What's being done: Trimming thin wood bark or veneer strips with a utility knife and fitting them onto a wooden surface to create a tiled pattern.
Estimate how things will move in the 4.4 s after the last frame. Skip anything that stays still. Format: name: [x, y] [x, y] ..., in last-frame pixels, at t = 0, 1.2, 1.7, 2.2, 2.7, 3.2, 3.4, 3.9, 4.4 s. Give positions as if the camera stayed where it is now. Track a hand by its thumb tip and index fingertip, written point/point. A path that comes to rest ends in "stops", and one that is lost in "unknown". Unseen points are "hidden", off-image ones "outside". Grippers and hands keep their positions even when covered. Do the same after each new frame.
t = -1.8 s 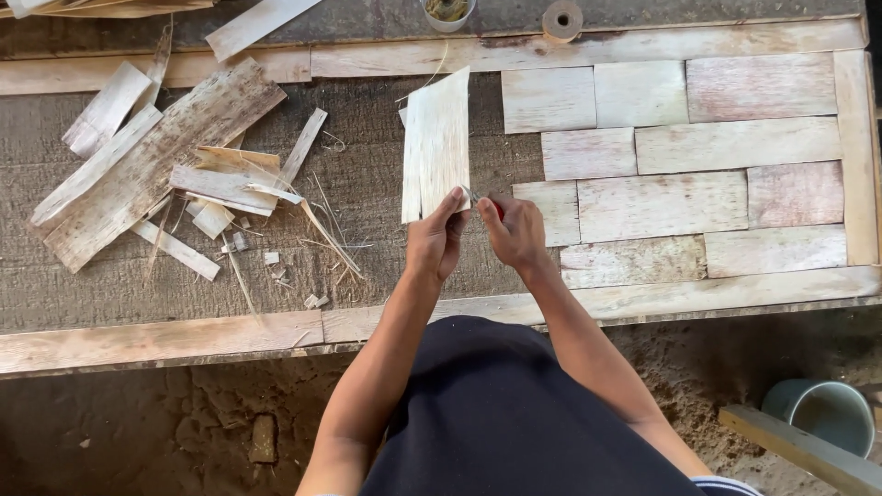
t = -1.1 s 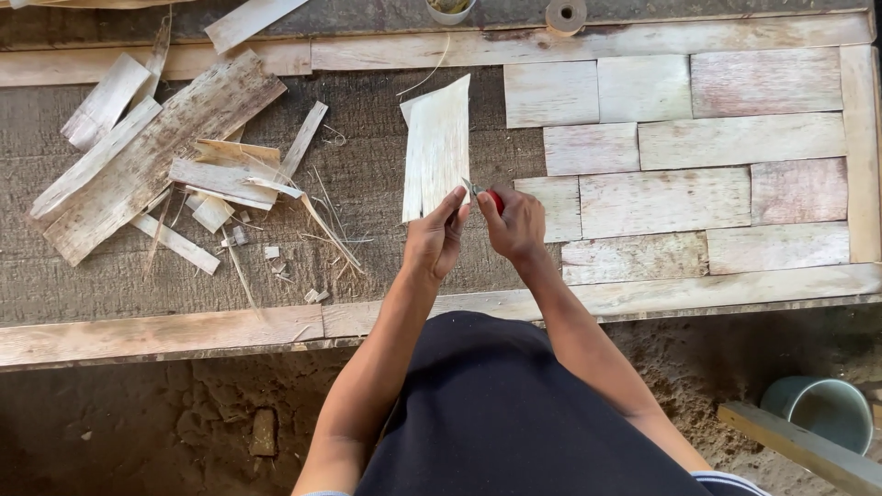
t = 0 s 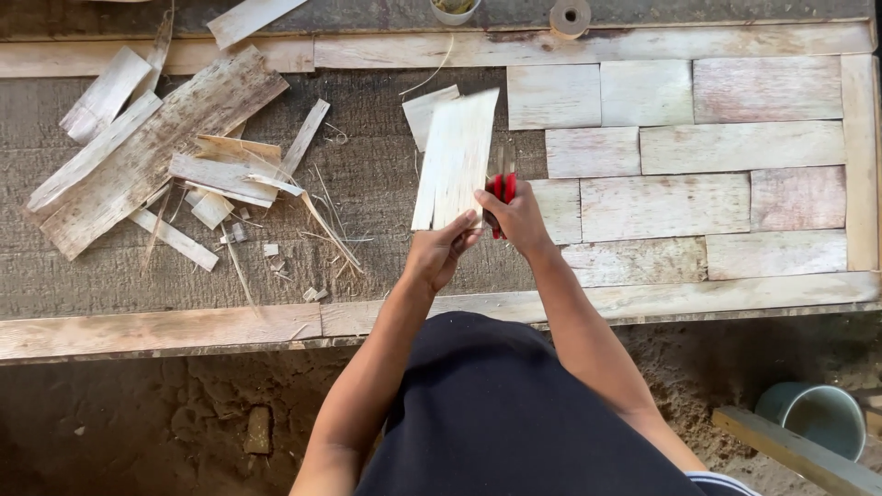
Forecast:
pale rectangular bark veneer strip: [456, 161] [435, 187] [433, 205] [428, 221] [424, 219] [427, 228] stops
red utility knife: [503, 197] [477, 215] [462, 228] [455, 238] [455, 236] [467, 240] [468, 237] [471, 231] [475, 225]
left hand: [472, 216]/[472, 219] [435, 232]/[440, 201] [431, 245]/[433, 222] [429, 244]/[434, 232] [430, 242]/[435, 228] [437, 246]/[444, 234] [440, 248]/[446, 232] [441, 256]/[447, 238] [431, 248]/[440, 237]
right hand: [476, 191]/[488, 210] [458, 210]/[477, 236] [440, 223]/[468, 248] [436, 228]/[457, 260] [436, 226]/[458, 257] [448, 228]/[465, 259] [449, 225]/[465, 257] [456, 219]/[469, 251] [459, 217]/[474, 247]

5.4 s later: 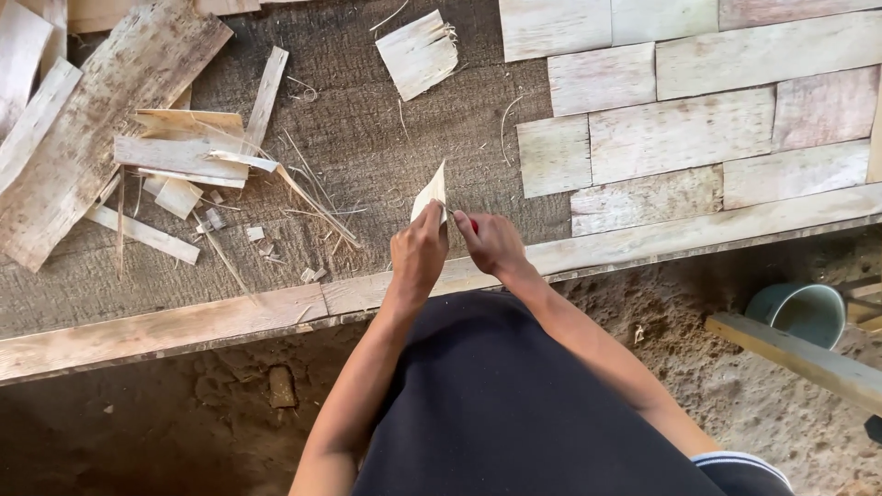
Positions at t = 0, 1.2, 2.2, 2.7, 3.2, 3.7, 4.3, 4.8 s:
pale rectangular bark veneer strip: [431, 194] [433, 195] [434, 197] [432, 198] [423, 189] [421, 198] [439, 218] [445, 216]
red utility knife: [473, 225] [480, 220] [477, 204] [476, 192] [479, 194] [508, 168] [527, 174] [544, 168]
left hand: [442, 221]/[443, 210] [442, 215]/[449, 201] [451, 219]/[455, 206] [451, 217]/[456, 208] [433, 210]/[438, 199] [364, 198]/[368, 201] [391, 207]/[391, 208] [308, 196]/[308, 172]
right hand: [453, 214]/[475, 242] [459, 210]/[483, 239] [461, 195]/[483, 227] [460, 184]/[479, 214] [459, 186]/[481, 215] [505, 141]/[490, 157] [492, 177]/[496, 170] [508, 169]/[512, 166]

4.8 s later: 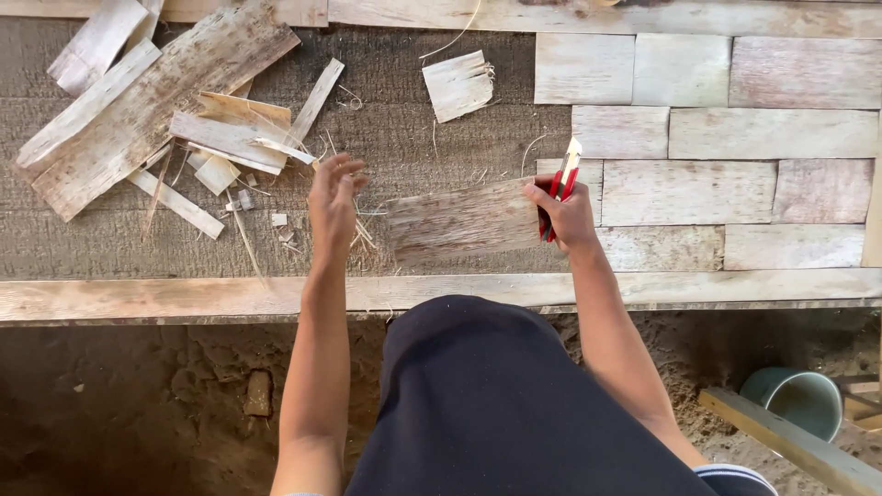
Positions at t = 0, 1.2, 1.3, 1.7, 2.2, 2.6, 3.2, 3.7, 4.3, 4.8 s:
pale rectangular bark veneer strip: [463, 222] [429, 198] [431, 199] [435, 207] [446, 185] [447, 181] [443, 182] [434, 184] [444, 188] [452, 201]
red utility knife: [561, 190] [485, 223] [486, 223] [481, 222] [466, 214] [471, 219] [474, 221] [468, 213] [482, 214] [488, 203]
left hand: [345, 176]/[349, 156] [456, 237]/[456, 206] [453, 236]/[457, 214] [428, 212]/[433, 209] [438, 206]/[438, 202] [434, 206]/[439, 199] [432, 207]/[441, 199] [433, 211]/[442, 206] [434, 215]/[449, 205] [446, 231]/[462, 221]
right hand: [528, 187]/[532, 184] [457, 224]/[471, 228] [458, 221]/[470, 228] [478, 202]/[477, 235] [454, 206]/[462, 235] [454, 212]/[470, 238] [457, 215]/[474, 239] [454, 205]/[472, 230] [461, 203]/[480, 233] [471, 194]/[488, 223]

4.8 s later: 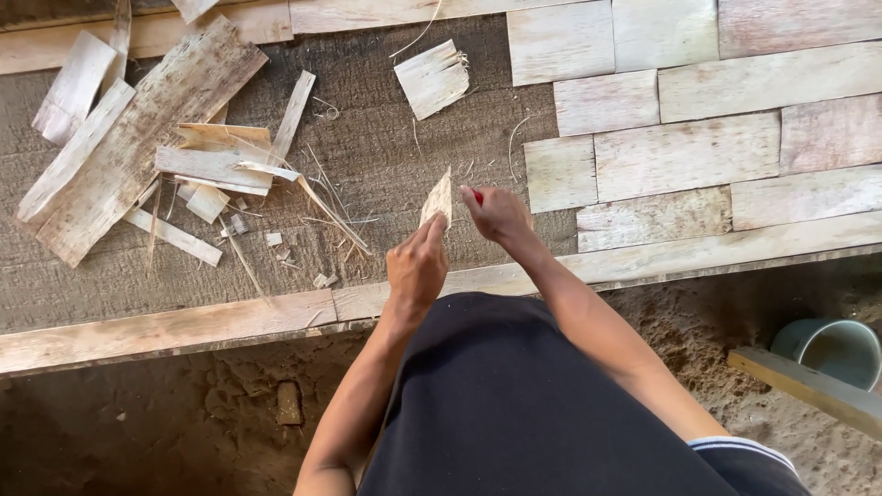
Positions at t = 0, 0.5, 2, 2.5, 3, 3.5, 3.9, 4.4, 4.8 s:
pale rectangular bark veneer strip: [437, 203] [438, 201] [434, 223] [439, 202] [452, 139] [453, 167] [460, 193] [454, 199] [448, 199]
red utility knife: [477, 197] [486, 198] [515, 207] [519, 194] [500, 198] [500, 203] [494, 221] [496, 225] [491, 213]
left hand: [434, 234]/[449, 222] [428, 233]/[442, 221] [387, 224]/[395, 221] [386, 189]/[365, 165] [456, 205]/[441, 194] [465, 218]/[473, 198] [456, 224]/[460, 210] stops
right hand: [458, 191]/[480, 217] [468, 190]/[488, 219] [505, 178]/[503, 210] [487, 207]/[495, 205] [471, 193]/[493, 199] [468, 203]/[483, 215] [481, 218]/[501, 241] [474, 219]/[503, 245] [468, 207]/[496, 234]

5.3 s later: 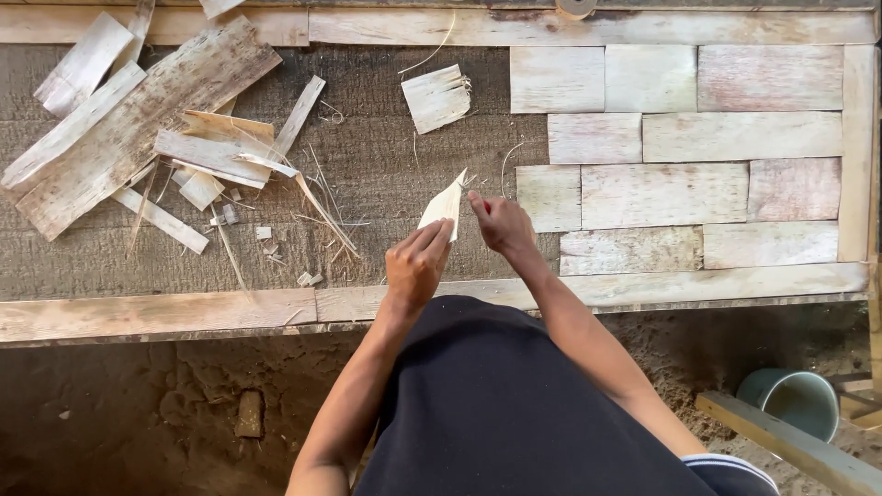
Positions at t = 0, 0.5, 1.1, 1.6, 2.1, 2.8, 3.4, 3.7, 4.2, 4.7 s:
pale rectangular bark veneer strip: [442, 208] [445, 213] [432, 205] [436, 215] [443, 223] [444, 221] [451, 220] [451, 232] stops
red utility knife: [485, 207] [493, 194] [479, 222] [467, 244] [475, 237] [476, 245] [483, 242] [466, 244] stops
left hand: [448, 236]/[455, 224] [444, 244]/[451, 231] [420, 226]/[423, 218] [436, 239]/[439, 229] [445, 246]/[452, 236] [447, 246]/[454, 232] [456, 244]/[461, 237] [442, 236]/[444, 242] stops
right hand: [468, 198]/[486, 229] [475, 186]/[488, 216] [466, 219]/[463, 236] [451, 231]/[473, 265] [458, 229]/[478, 260] [461, 234]/[481, 266] [472, 230]/[485, 263] [452, 232]/[458, 266] [452, 229]/[462, 271] [449, 236]/[458, 273]

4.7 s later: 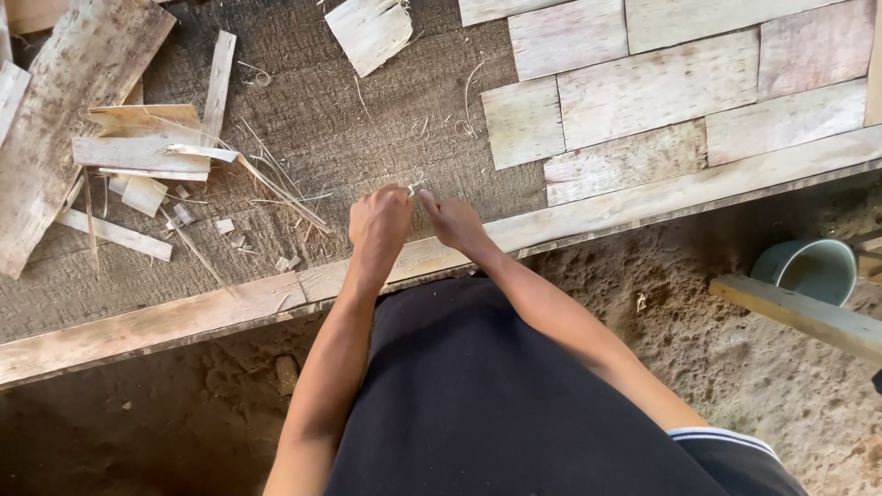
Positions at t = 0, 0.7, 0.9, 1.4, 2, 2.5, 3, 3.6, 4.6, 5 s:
pale rectangular bark veneer strip: [411, 193] [410, 194] [411, 193] [414, 194] [412, 196] [399, 196] [408, 192] [409, 183] [346, 210] [444, 206]
red utility knife: [431, 203] [432, 202] [426, 201] [425, 200] [425, 199] [434, 197] [449, 199] [456, 160] [444, 171] [517, 194]
left hand: [404, 203]/[406, 206] [411, 202]/[408, 206] [412, 199]/[408, 206] [408, 203]/[407, 208] [409, 205]/[408, 210] [399, 197]/[394, 201] [400, 219]/[406, 208] [411, 214]/[418, 200] [302, 213]/[300, 214] [416, 242]/[415, 231]
right hand: [417, 197]/[437, 232] [429, 204]/[433, 229] [426, 205]/[434, 230] [423, 202]/[426, 221] [415, 201]/[423, 221] [430, 194]/[431, 215] [426, 195]/[445, 213] [436, 154]/[458, 184] [431, 128]/[425, 158] [493, 180]/[498, 186]

